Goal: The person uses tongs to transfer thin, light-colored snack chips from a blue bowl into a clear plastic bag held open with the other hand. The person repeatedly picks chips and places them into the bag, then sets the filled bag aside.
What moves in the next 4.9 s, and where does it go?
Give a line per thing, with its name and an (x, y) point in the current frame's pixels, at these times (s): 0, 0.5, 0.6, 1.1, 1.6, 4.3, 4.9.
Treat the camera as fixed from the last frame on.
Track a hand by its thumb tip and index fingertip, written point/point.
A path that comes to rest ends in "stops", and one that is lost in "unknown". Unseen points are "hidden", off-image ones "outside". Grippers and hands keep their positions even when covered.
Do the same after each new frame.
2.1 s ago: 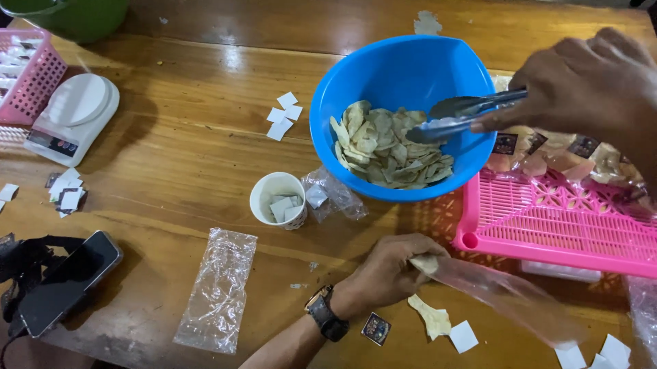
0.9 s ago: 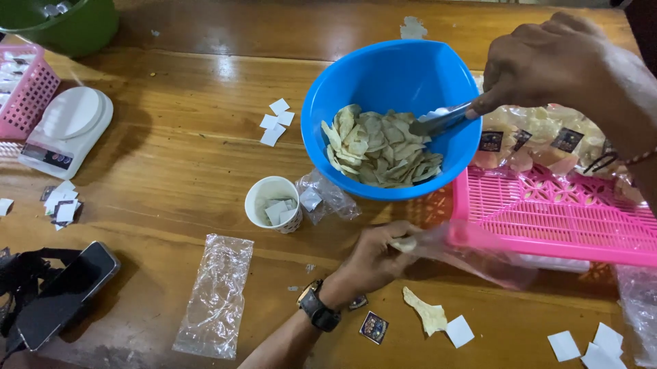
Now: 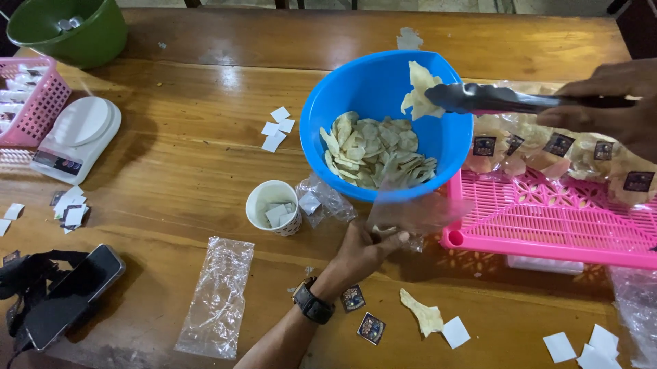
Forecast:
metal tongs: (524, 100) (558, 132) (561, 132) (466, 114) (449, 121) (586, 197) (566, 203)
clear plastic bag with chips: (411, 210) (411, 204) (412, 203) (424, 217) (438, 218) (434, 214) (431, 221)
large jagged pale chip: (421, 92) (441, 119) (444, 119) (394, 111) hidden hidden hidden
pale snack chip: hidden hidden hidden hidden hidden (461, 182) (422, 233)
left hand: (410, 236)/(414, 224) (415, 237)/(417, 232) (415, 237)/(418, 231) (418, 243)/(422, 243) (425, 251)/(430, 248) (414, 237)/(422, 231) (418, 247)/(423, 241)
right hand: (555, 127)/(552, 122) (634, 157)/(623, 125) (620, 164)/(628, 131) (477, 123)/(504, 122) (463, 142)/(493, 109) (632, 225)/(654, 201) (592, 234)/(594, 179)

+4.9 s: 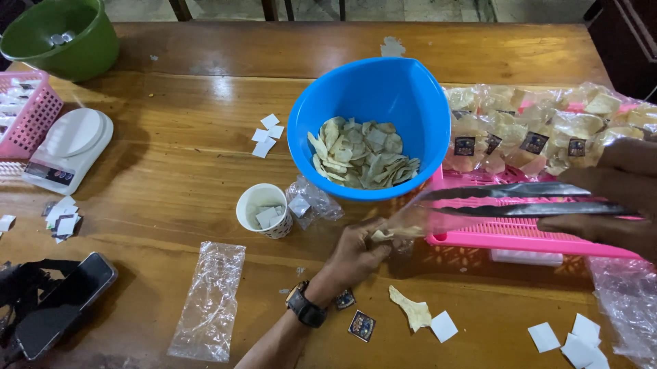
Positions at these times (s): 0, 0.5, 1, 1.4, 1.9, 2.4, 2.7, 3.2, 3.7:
metal tongs: (534, 200) (514, 192) (488, 218) (463, 223) (453, 231) (463, 227) (470, 223) (499, 215) (485, 217)
clear plastic bag with chips: (411, 220) (403, 214) (418, 226) (421, 233) (428, 240) (429, 240) (421, 235) (419, 229) (414, 226)
pale snack chip: (402, 233) (393, 225) (388, 237) (390, 239) (392, 241) (394, 244) (395, 245) (394, 234) (385, 239)
left hand: (399, 246)/(404, 241) (405, 249)/(412, 221) (400, 243)/(408, 230) (401, 249)/(409, 218) (409, 260)/(415, 219) (416, 266)/(417, 212) (394, 255)/(399, 200) (390, 245)/(404, 218) (404, 251)/(406, 210)
right hand: (558, 228)/(558, 176) (530, 227)/(524, 162) (541, 237)/(505, 221) (527, 232)/(489, 207) (510, 250)/(489, 207) (506, 254)/(483, 196) (525, 236)/(491, 210) (558, 235)/(516, 225) (525, 252)/(508, 197)

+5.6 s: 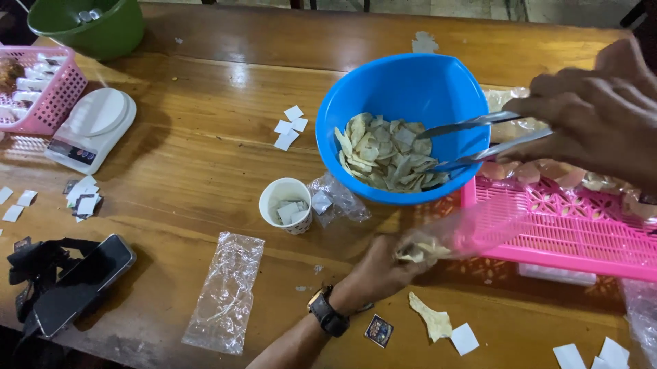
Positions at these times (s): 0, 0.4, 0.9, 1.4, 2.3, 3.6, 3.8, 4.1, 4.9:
metal tongs: (488, 137) (452, 148) (468, 140) (546, 104) (523, 155) (537, 198) (537, 194) (550, 190) (438, 194)
clear plastic bag with chips: (454, 236) (455, 232) (425, 221) (413, 206) (410, 205) (417, 218) (417, 218) (413, 211) (403, 236)
pale snack chip: (426, 250) (424, 249) (408, 240) (403, 235) (405, 229) hidden hidden hidden hidden
round pale chip: hidden hidden (418, 161) (438, 109) (406, 151) (414, 233) (413, 233) (408, 227) hidden
left hand: (435, 264)/(438, 253) (432, 261)/(439, 248) (425, 248)/(429, 240) (420, 239)/(423, 230) (419, 236)/(424, 225) (429, 255)/(429, 240) (429, 255)/(431, 241) (423, 244)/(424, 236) (426, 244)/(426, 219)
right hand: (563, 154)/(501, 142) (495, 157)/(468, 119) (502, 148)/(500, 121) (596, 122)/(572, 122) (540, 171)/(550, 169) (555, 229)/(552, 163) (563, 229)/(565, 158) (581, 228)/(576, 173) (477, 203)/(470, 194)

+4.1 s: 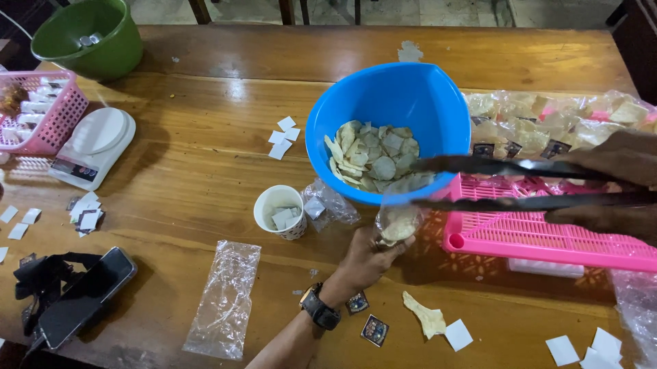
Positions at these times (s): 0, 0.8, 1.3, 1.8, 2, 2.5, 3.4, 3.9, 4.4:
metal tongs: (529, 184) (422, 193) (419, 197) (419, 193) (491, 109) (424, 107) (409, 123) (416, 126) (428, 124)
clear plastic bag with chips: (402, 211) (393, 235) (400, 212) (394, 231) (411, 215) (437, 237) (431, 234) (439, 239) (438, 239)
round pale chip: (398, 227) hidden hidden hidden (398, 233) (410, 245) stops
left hand: (413, 242)/(414, 234) (416, 242)/(415, 217) (402, 251)/(407, 244) (411, 244)/(413, 227) (414, 249)/(418, 239) (421, 256)/(423, 224) (424, 261)/(429, 236) (423, 262)/(427, 239) (422, 261)/(426, 240)
right hand: (560, 219)/(552, 168) (459, 199)/(452, 190) (451, 206)/(444, 201) (464, 212)/(457, 198) (500, 179)/(520, 179) (437, 129)/(481, 139) (409, 122)/(451, 110) (419, 128)/(456, 108) (439, 131)/(465, 103)

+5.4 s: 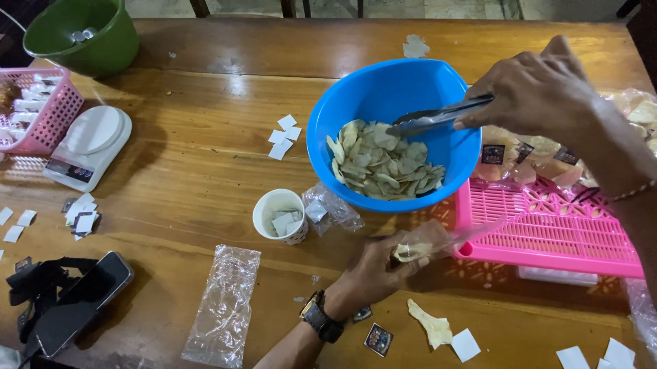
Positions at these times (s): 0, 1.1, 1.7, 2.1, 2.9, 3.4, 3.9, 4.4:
metal tongs: (439, 117) (440, 127) (436, 134) (440, 124) (459, 133) (494, 111) (512, 141) (463, 167)
clear plastic bag with chips: (439, 242) (433, 238) (434, 238) (432, 239) (424, 234) (422, 228) stops
left hand: (427, 264)/(430, 229) (426, 261)/(425, 232) (424, 261)/(423, 230) (425, 261)/(423, 226) (418, 255)/(419, 223) (420, 255)/(417, 224) (422, 256)/(422, 236) (426, 257)/(424, 246)
right hand: (453, 127)/(469, 111) (453, 138)/(468, 113) (451, 139)/(466, 115) (458, 138)/(473, 110) (478, 146)/(487, 122) (513, 136)/(526, 100) (538, 201)/(549, 187) (486, 204)/(520, 219)

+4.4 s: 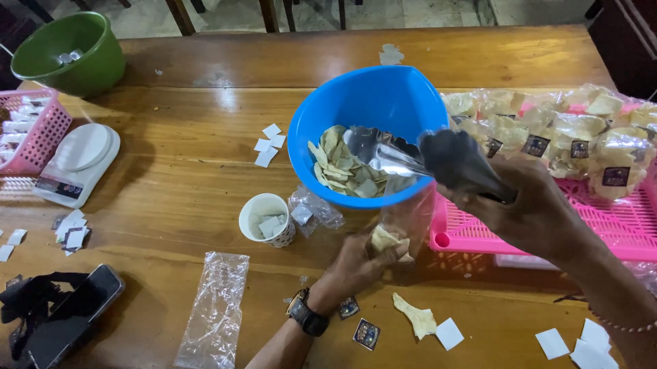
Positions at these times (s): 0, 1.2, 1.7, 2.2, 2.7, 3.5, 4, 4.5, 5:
metal tongs: (431, 164) (508, 181) (430, 192) (441, 172) (433, 204) (423, 216) (423, 193) (467, 179) (448, 186)
clear plastic bag with chips: (400, 220) (402, 231) (395, 236) (404, 233) (400, 240) (399, 242) (416, 231) stops
left hand: (404, 252)/(403, 242) (401, 249)/(403, 234) (402, 256)/(392, 209) (404, 252)/(404, 220) (404, 254)/(409, 230) (417, 268)/(407, 250) (420, 238)/(425, 229) (425, 230)/(419, 230) (418, 224)/(420, 216)
right hand: (454, 198)/(486, 210) (472, 210)/(460, 193) (468, 210)/(473, 212) (472, 217)/(482, 213) (470, 217)/(458, 213) (460, 230)/(454, 226) (458, 228)/(459, 225) (478, 211)/(476, 208) (469, 215)/(462, 204)

